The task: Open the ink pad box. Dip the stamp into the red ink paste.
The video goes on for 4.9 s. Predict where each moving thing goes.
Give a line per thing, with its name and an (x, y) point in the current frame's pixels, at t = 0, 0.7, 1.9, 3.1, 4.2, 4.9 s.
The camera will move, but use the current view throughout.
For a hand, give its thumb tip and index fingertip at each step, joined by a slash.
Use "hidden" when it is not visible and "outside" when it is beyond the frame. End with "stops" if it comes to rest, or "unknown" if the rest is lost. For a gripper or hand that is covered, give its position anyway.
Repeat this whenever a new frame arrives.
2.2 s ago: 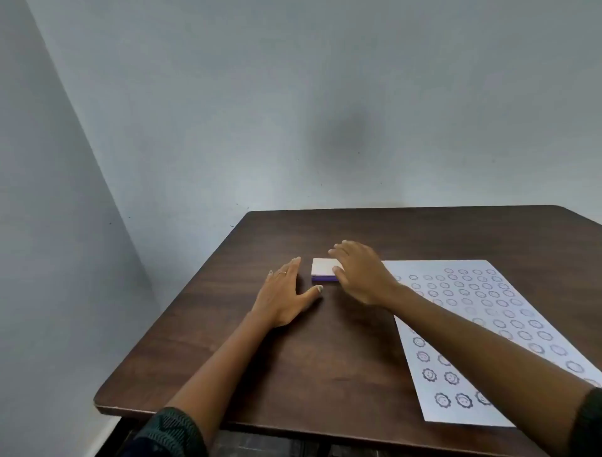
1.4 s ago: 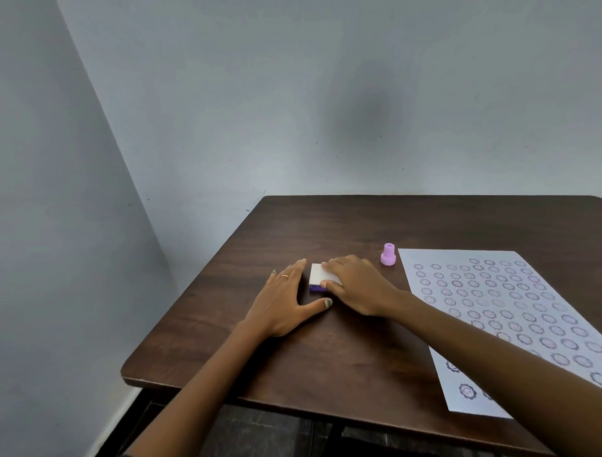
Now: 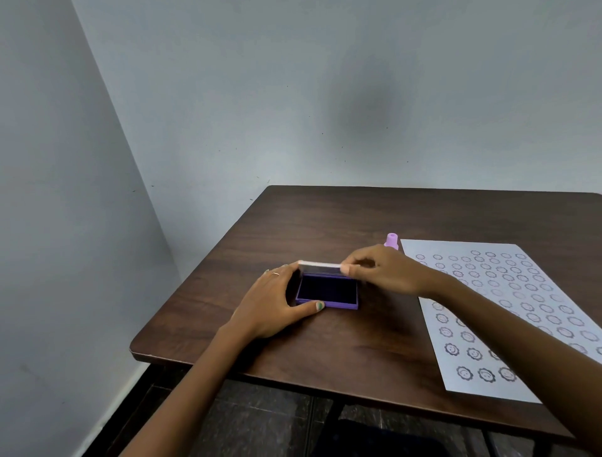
purple ink pad box with white lid: (328, 288) (329, 282) (331, 284) (332, 286) (332, 285) (336, 277)
small pink stamp: (391, 241) (391, 241) (391, 241) (391, 241) (385, 262) (385, 278)
white paper sheet with smiley prints: (499, 309) (499, 309) (499, 309) (520, 383) (501, 357) (501, 357)
left hand: (323, 302)/(305, 261) (322, 302)/(310, 264) (322, 301)/(310, 263) (321, 302)/(310, 266) (321, 301)/(310, 265) (321, 285)/(311, 257)
right hand: (341, 266)/(341, 275) (345, 249)/(340, 244) (428, 260)/(423, 246) (424, 307)/(423, 277) (383, 258)/(382, 248) (380, 278)/(381, 265)

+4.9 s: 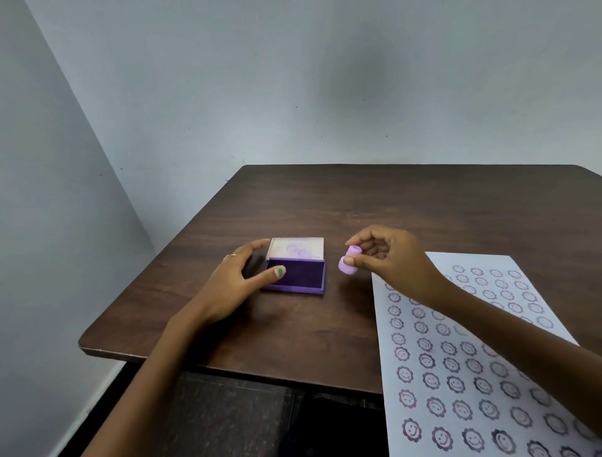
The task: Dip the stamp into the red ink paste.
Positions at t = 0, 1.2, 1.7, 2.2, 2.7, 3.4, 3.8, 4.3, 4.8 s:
purple ink pad box with white lid: (296, 267) (296, 267) (296, 267) (296, 267) (287, 277) (284, 282) (285, 283) stops
small pink stamp: (350, 260) (380, 216) (382, 219) (357, 215) (278, 263) (272, 270) stops
round stamp cap with yellow smiley: hidden (369, 224) (358, 243) stops
left hand: (282, 269)/(275, 240) (372, 216)/(371, 218) (366, 244)/(365, 226) (307, 230)/(310, 219) (270, 288)/(260, 256) (271, 284)/(263, 263) stops
right hand: (344, 260)/(347, 246) (387, 211)/(384, 209) (386, 212)/(387, 210) (358, 206)/(359, 198) (274, 261)/(269, 249) (272, 274)/(265, 262) stops

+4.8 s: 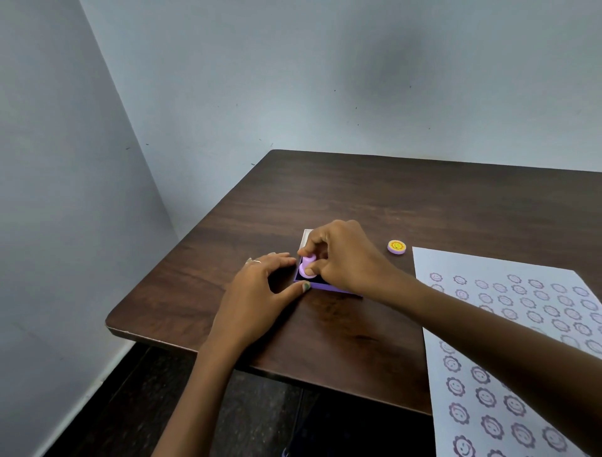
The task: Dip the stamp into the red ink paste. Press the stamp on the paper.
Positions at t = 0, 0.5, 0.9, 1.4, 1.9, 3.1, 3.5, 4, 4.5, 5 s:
purple ink pad box with white lid: (324, 282) (323, 282) (330, 266) (336, 261) stops
small pink stamp: (308, 267) (307, 267) (330, 241) (439, 229) (531, 228) (497, 265) stops
left hand: (307, 281)/(299, 253) (307, 281)/(299, 254) (308, 281)/(297, 254) (304, 268)/(302, 243) (504, 283)/(479, 225) (516, 313)/(478, 241) stops
right hand: (309, 268)/(302, 259) (308, 267)/(300, 256) (329, 245)/(330, 227) (457, 231)/(439, 218) (548, 231)/(533, 212) (498, 265)/(485, 245) (498, 265)/(485, 248) (496, 269)/(484, 253) (495, 270)/(485, 252) (499, 268)/(492, 243)

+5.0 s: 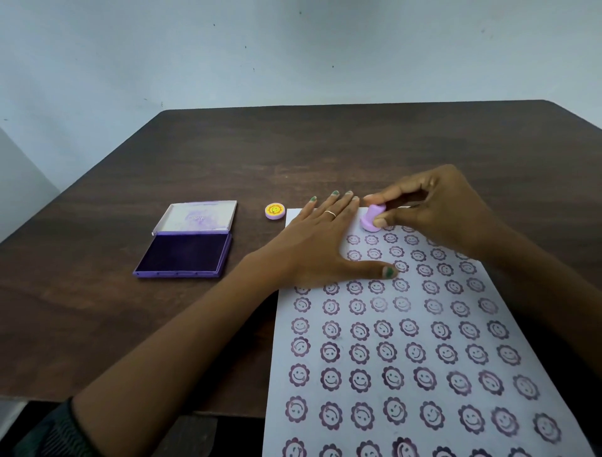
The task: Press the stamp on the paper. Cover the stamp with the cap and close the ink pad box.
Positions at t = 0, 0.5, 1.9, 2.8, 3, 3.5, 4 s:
small pink stamp: (373, 219) (398, 174) (384, 170) (379, 177) (377, 178) (366, 184) (357, 195)
round stamp cap with yellow smiley: (275, 210) hidden (359, 182) (361, 186) (360, 190) (353, 199) hidden
left hand: (385, 269)/(358, 193) (299, 199)/(299, 172) (356, 189)/(355, 173) (361, 190)/(358, 176) (362, 194)/(357, 180) (365, 206)/(359, 186) (326, 194)/(323, 171)
right hand: (374, 221)/(365, 193) (406, 176)/(401, 154) (396, 177)/(387, 160) (388, 184)/(380, 168) (384, 187)/(381, 169) (368, 196)/(370, 168) (372, 201)/(376, 181)

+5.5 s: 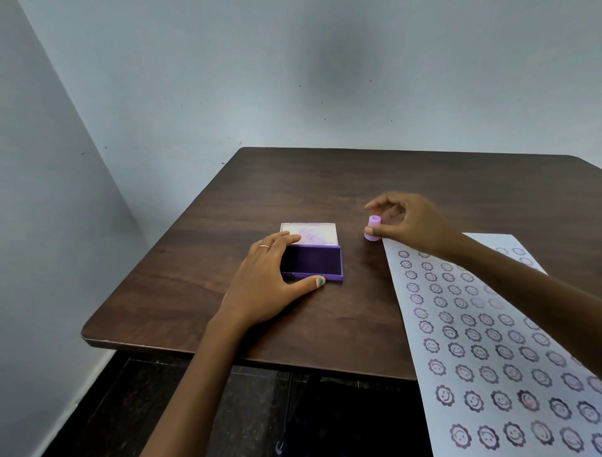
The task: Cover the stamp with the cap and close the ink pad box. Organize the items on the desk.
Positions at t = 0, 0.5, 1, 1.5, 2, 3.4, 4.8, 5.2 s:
purple ink pad box with white lid: (311, 253) (311, 253) (315, 253) (313, 251) (312, 261) (319, 263) (322, 265) (322, 246)
white paper sheet with smiley prints: (494, 325) (494, 325) (494, 325) (494, 325) (494, 325) (494, 325) (494, 325) (491, 311)
left hand: (320, 278)/(301, 232) (317, 276)/(300, 237) (320, 278)/(302, 237) (322, 279)/(297, 238) (316, 277)/(294, 233) (307, 276)/(296, 233) (364, 303)/(339, 243) (369, 287)/(338, 231)
right hand: (366, 227)/(367, 209) (328, 216)/(327, 217) (329, 219)/(328, 221) (322, 215)/(322, 220) (326, 268)/(324, 259) (340, 280)/(336, 242) (386, 254)/(383, 238) (403, 253)/(410, 226)

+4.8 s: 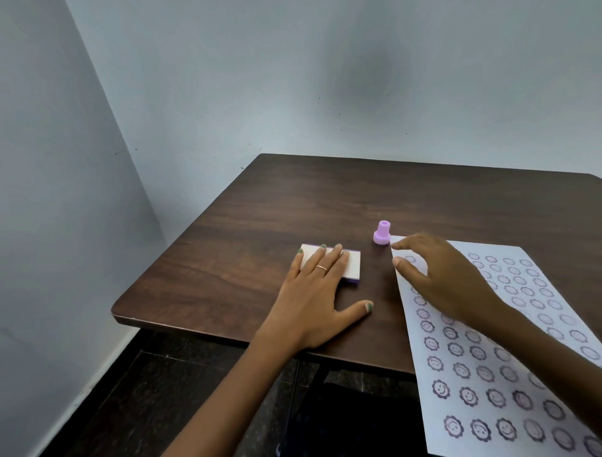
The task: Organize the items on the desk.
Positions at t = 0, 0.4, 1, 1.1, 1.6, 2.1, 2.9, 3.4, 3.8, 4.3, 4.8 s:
purple ink pad box with white lid: (331, 264) (332, 247) (334, 231) (334, 231) (329, 224) stops
small pink stamp: (382, 233) (382, 233) (382, 233) (382, 233) (382, 233) (380, 229) (368, 216) stops
white paper sheet with smiley prints: (499, 330) (495, 319) (475, 298) stops
left hand: (369, 300)/(348, 243) (374, 286)/(348, 233) (374, 262)/(350, 218) (373, 263)/(349, 218) (373, 263)/(349, 218) (372, 263)/(350, 218) (363, 248)/(342, 208) (363, 247)/(342, 204) (357, 238)/(342, 203) (361, 237)/(346, 204) (357, 234)/(342, 206)
right hand: (392, 256)/(390, 241) (410, 257)/(418, 233) (402, 245)/(411, 223) (402, 244)/(411, 223) (380, 232)/(388, 212) (378, 234)/(385, 225) (365, 221)/(371, 212) (367, 214)/(375, 203) (383, 220)/(380, 207) (384, 221)/(386, 204) (386, 223)/(389, 207)

